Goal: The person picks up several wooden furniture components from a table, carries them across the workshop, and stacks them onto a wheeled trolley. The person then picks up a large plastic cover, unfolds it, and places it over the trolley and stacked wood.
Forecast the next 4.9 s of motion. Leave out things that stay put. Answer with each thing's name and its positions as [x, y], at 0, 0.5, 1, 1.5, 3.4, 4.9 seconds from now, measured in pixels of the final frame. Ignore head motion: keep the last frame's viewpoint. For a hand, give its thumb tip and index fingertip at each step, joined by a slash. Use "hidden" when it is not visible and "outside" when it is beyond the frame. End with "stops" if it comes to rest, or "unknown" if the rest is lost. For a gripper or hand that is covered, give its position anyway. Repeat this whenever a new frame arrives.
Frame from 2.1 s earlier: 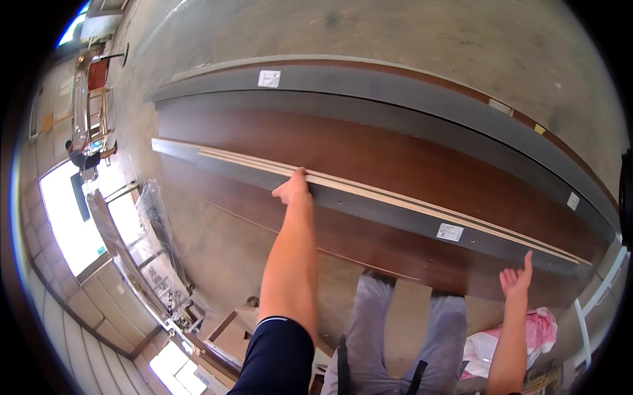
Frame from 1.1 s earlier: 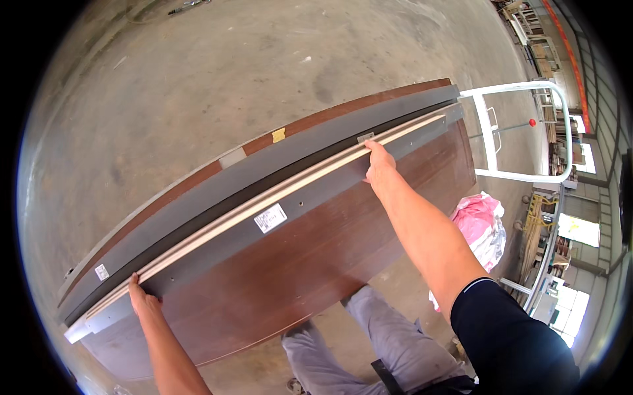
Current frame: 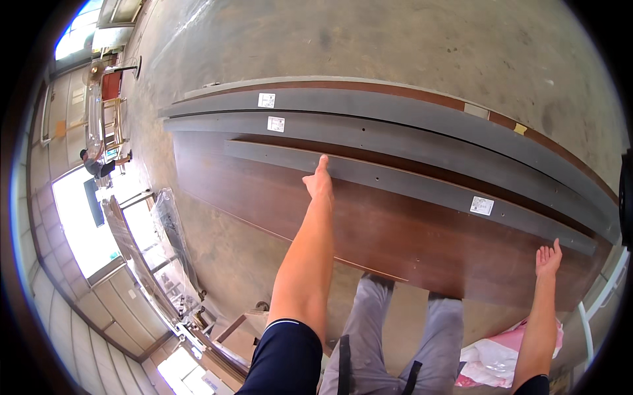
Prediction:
bundle of medium gray boards: [415, 186] [324, 199] stops
medium gray board with label: hidden hidden hidden outside outside [471, 216]
left hand: [325, 160]/[309, 178] [348, 171]/[338, 169] [344, 341]/[338, 326] [370, 386]/[369, 380] outside [423, 200]/[419, 208]
right hand: [556, 238]/[547, 245] [559, 226]/[558, 228] [441, 317]/[446, 304] [430, 293]/[429, 293] [374, 382]/[366, 377] [564, 259]/[559, 260]

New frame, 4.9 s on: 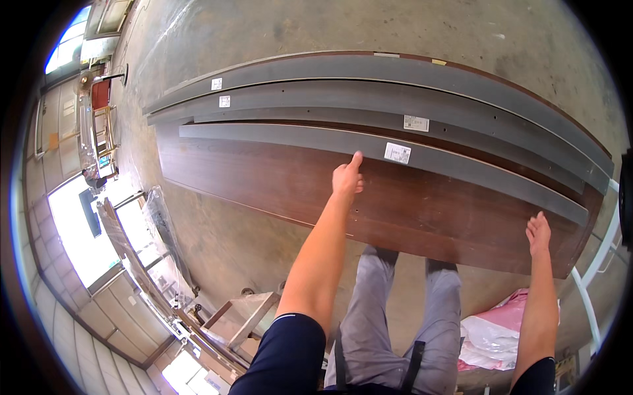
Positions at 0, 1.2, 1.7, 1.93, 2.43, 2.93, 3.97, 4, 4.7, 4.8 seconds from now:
medium gray board with label: [388, 151] [367, 138] stops
long narrow gray board: outside outside outside outside outside outside [251, 354] [251, 354] [254, 367] [255, 370]
left hand: [355, 153]/[358, 165] [327, 353]/[327, 348] [320, 370]/[324, 364] [315, 373]/[319, 368] [306, 380]/[310, 377] [286, 385]/[288, 383] [267, 372]/[271, 370] [267, 372]/[271, 370] outside/[288, 388] outside/[287, 389]
right hand: [542, 215]/[536, 217] [428, 267]/[425, 261] [276, 323]/[274, 321] [243, 342]/[237, 338] [234, 349]/[232, 352] [230, 354]/[229, 354] [200, 332]/[197, 325] [196, 328]/[194, 321] [183, 337]/[187, 331] [180, 341]/[184, 336]

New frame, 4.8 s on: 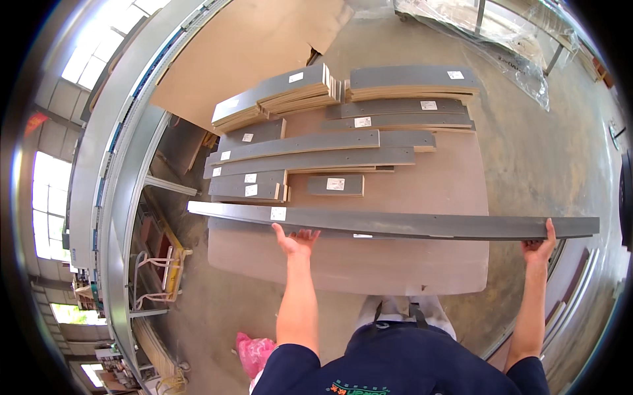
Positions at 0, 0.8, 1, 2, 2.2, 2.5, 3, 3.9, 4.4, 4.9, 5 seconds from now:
long narrow gray board: [386, 223] [428, 327] [451, 353] outside outside outside outside [480, 384] stops
long narrow gray board: [386, 230] [438, 325] [463, 356] outside outside outside outside outside stops
left hand: [277, 223]/[298, 226] [286, 280]/[293, 254] [375, 294]/[388, 263] [532, 360]/[528, 358] [523, 365]/[520, 363] [514, 370]/[510, 368] [510, 374]/[504, 367] [495, 376]/[497, 363] [501, 379]/[502, 369] [502, 374]/[501, 369] [502, 373]/[502, 369]
right hand: [549, 219]/[541, 222] [518, 366]/[519, 353] outside/[494, 393] outside outside outside outside outside outside stops

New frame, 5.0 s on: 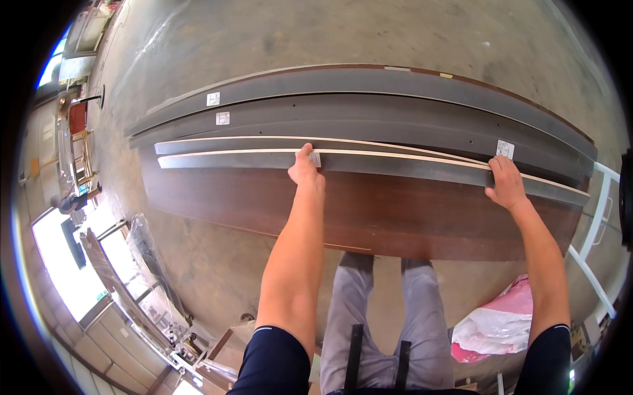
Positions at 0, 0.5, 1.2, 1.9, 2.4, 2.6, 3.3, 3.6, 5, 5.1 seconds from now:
long narrow gray board: [376, 164] [380, 169] [375, 159] [376, 161] [171, 156] stops
left hand: [308, 146]/[306, 149] [313, 152]/[312, 159] [306, 146]/[308, 156] [299, 155]/[303, 155] [350, 293]/[332, 281] [345, 346]/[334, 341] outside outside outside outside
right hand: [491, 187]/[492, 168] [494, 185]/[494, 163] [492, 176]/[488, 153] [483, 179]/[481, 137] [457, 251]/[459, 211] [442, 311]/[442, 282] [353, 321]/[343, 300] [292, 336]/[288, 334] outside/[283, 393] outside

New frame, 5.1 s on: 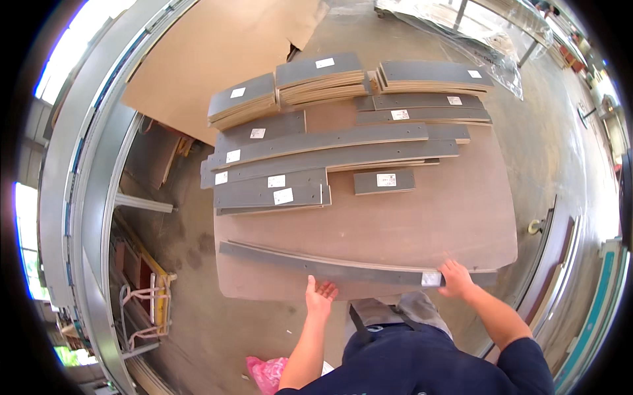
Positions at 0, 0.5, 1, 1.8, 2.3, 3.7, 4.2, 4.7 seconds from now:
pair of narrow gray boards: [356, 274] [413, 321] [505, 360] outside outside [475, 386] stops
left hand: [312, 277]/[320, 278] [352, 281]/[357, 275] [510, 305]/[503, 305] [492, 319]/[487, 315] [466, 393]/[466, 385] outside [448, 387]/[444, 378] [400, 343]/[392, 343]
right hand: [441, 287]/[442, 272] [458, 344]/[464, 330] [469, 386]/[480, 382] outside outside [458, 389]/[456, 385] outside [487, 353]/[485, 353]

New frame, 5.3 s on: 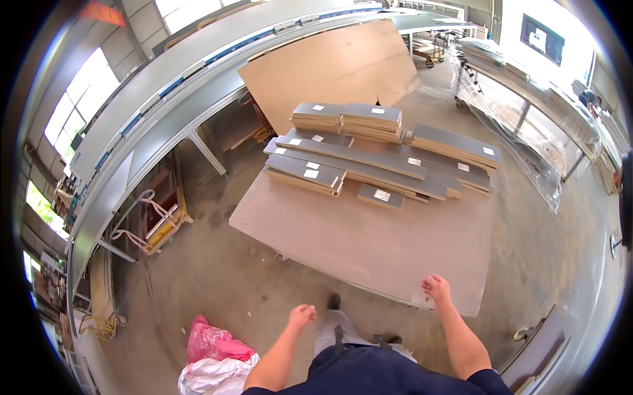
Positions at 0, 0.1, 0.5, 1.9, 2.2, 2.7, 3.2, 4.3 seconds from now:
stack of short gray boards: [308, 164] [308, 164] [302, 163] [288, 230] [296, 258] [335, 248] [477, 355] outside
stack of short gray boards: [302, 173] [302, 173] [302, 173] [273, 236] [281, 252] [329, 248] [475, 352] outside
left hand: [313, 306]/[313, 309] [294, 266]/[297, 271] [298, 191]/[301, 202] [278, 269]/[278, 266] [272, 272]/[284, 276] [313, 258]/[324, 261] [453, 344]/[453, 347] outside
right hand: [428, 278]/[427, 277] [403, 253]/[402, 253] [354, 189]/[355, 195] [288, 266]/[303, 255] [287, 276]/[306, 272] [324, 267]/[334, 267] [453, 355]/[454, 349] outside

